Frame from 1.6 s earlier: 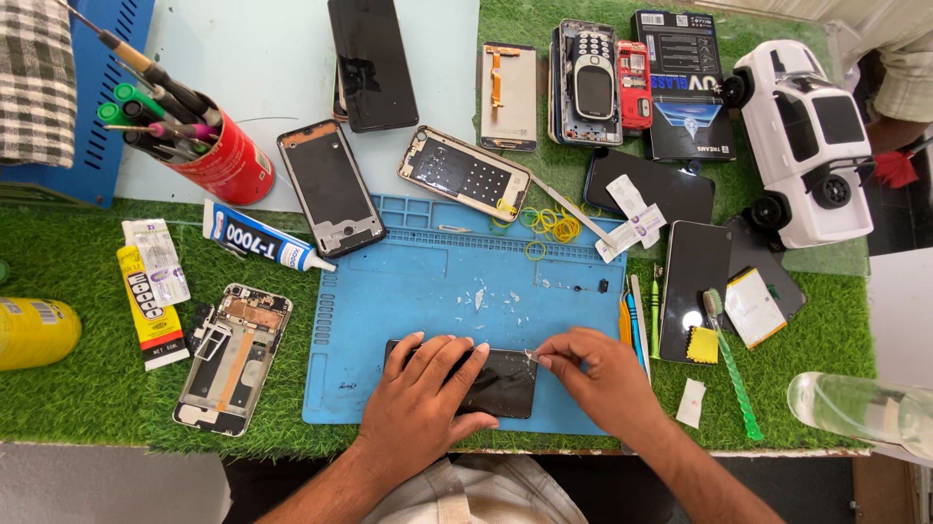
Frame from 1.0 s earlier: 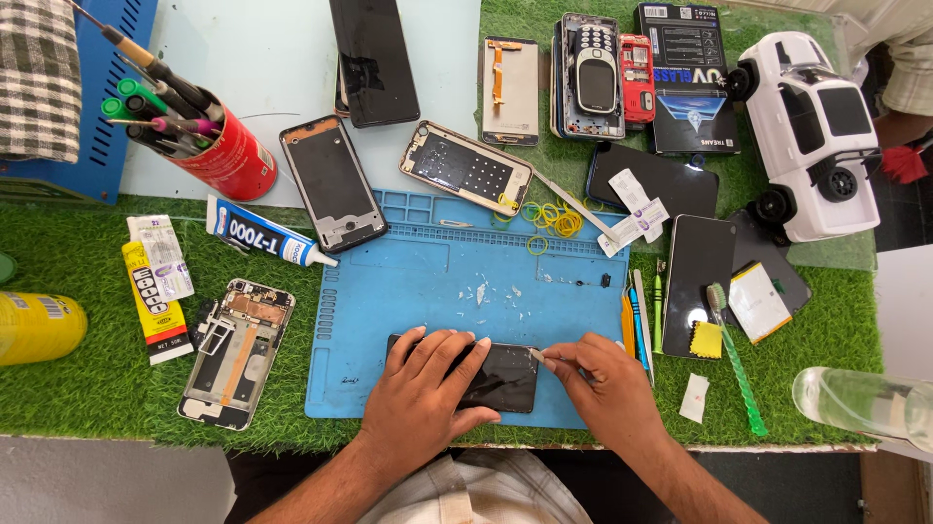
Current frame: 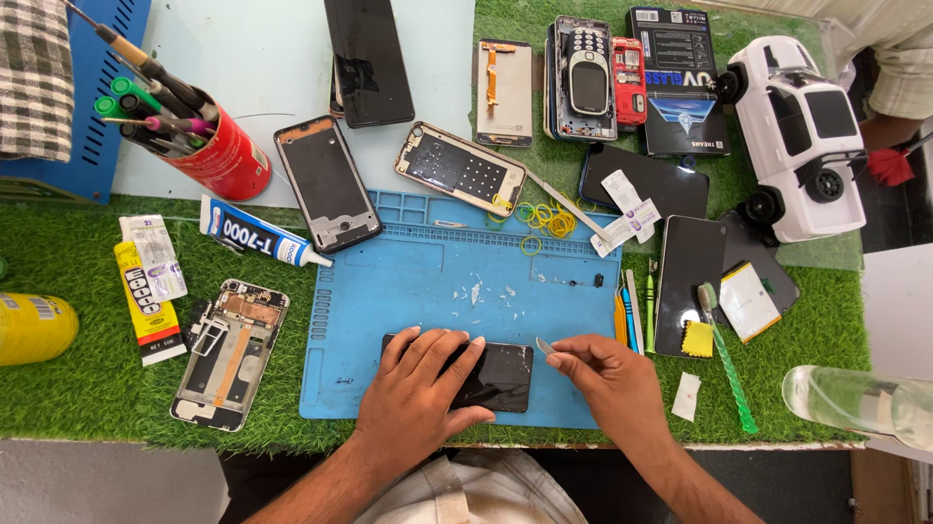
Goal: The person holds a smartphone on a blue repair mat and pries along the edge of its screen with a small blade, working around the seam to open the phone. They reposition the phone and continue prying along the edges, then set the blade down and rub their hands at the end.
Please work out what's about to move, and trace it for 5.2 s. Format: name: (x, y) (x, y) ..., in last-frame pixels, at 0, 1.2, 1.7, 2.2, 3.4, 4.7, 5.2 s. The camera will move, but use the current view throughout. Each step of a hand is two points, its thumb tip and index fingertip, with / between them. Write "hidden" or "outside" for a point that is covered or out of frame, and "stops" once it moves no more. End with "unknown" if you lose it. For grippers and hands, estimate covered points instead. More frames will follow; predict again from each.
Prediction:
small metal blade: (545, 346) (525, 344) (528, 349) (524, 346) (540, 358) (534, 355) (531, 355)
right hand: (554, 358)/(554, 349) (542, 364)/(527, 341) (549, 370)/(529, 344) (542, 367)/(522, 345) (560, 354)/(558, 357) (553, 353)/(545, 354) (553, 354)/(543, 356)

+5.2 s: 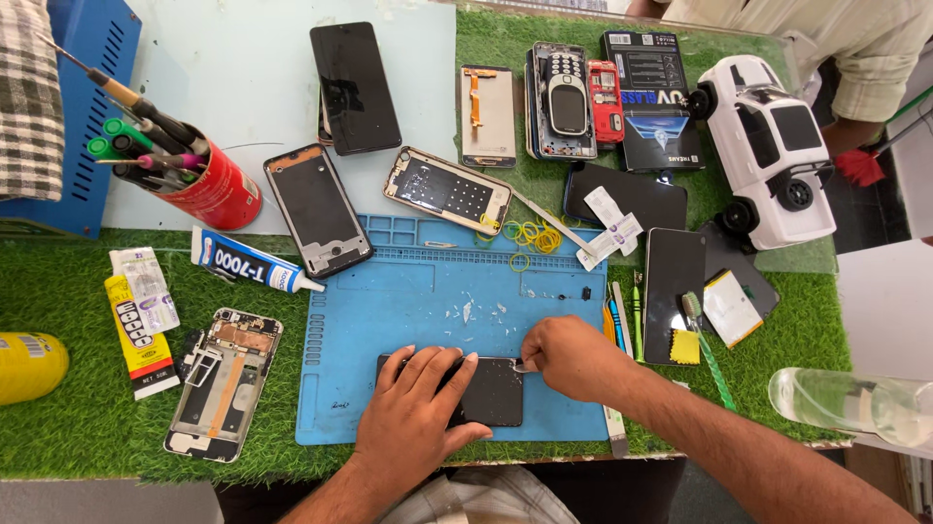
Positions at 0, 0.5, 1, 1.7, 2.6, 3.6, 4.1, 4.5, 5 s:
small metal blade: (522, 367) (523, 370) (538, 367) (530, 363) (530, 363) (525, 368) (525, 369) (527, 362) (505, 375)
left hand: (487, 438)/(469, 361) (488, 437)/(467, 360) (486, 435)/(466, 358) (488, 434)/(468, 357) (462, 440)/(445, 349) stops
right hand: (543, 364)/(534, 366) (534, 369)/(537, 363) (545, 352)/(547, 367) (546, 364)/(551, 367) (544, 365)/(550, 368) (543, 369)/(542, 374) (542, 369)/(536, 371) (542, 359)/(534, 365) (507, 376)/(506, 380)

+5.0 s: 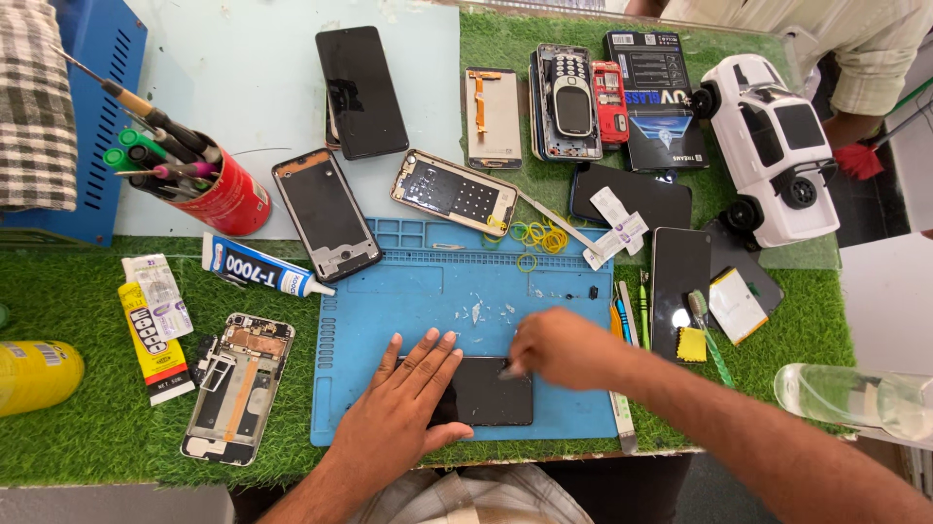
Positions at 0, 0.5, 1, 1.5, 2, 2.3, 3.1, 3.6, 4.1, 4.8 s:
small metal blade: (510, 373) (558, 366) (540, 372) (535, 370) (535, 368) (535, 368) (540, 360) (528, 366) (524, 371) (534, 361)
left hand: (471, 438)/(452, 352) (473, 436)/(454, 351) (474, 439)/(455, 351) (472, 435)/(454, 349) (473, 437)/(454, 351) (474, 439)/(454, 352) (473, 432)/(452, 347) (470, 434)/(451, 350) (468, 432)/(448, 349) (483, 388)/(488, 357)
right hand: (513, 373)/(512, 378) (572, 371)/(575, 363) (555, 373)/(558, 373) (548, 364)/(549, 367) (546, 363)/(543, 366) (550, 363)/(546, 370) (551, 367)/(560, 370) (537, 374)/(537, 369) (520, 393)/(523, 384) (539, 368)/(536, 362)

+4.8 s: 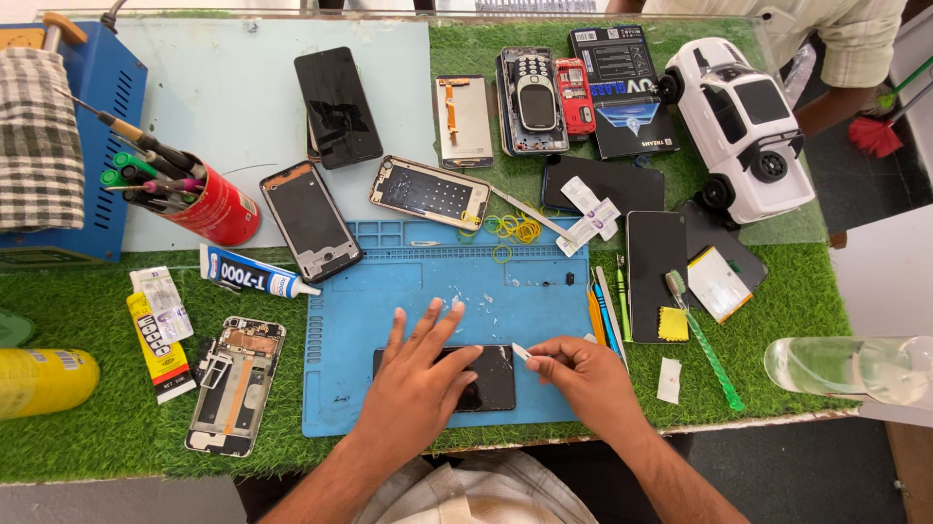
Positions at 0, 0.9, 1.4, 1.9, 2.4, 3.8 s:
small metal blade: (522, 352) hidden hidden hidden hidden (572, 357)
left hand: (472, 381)/(475, 350) (477, 358)/(497, 344) (479, 361)/(494, 341) (475, 363)/(495, 344) (424, 313)/(430, 306) (529, 429)/(538, 332)
right hand: (531, 361)/(529, 355) (500, 410)/(514, 350) (493, 412)/(501, 344) (492, 412)/(501, 346) (491, 413)/(502, 343) (485, 334)/(458, 306)

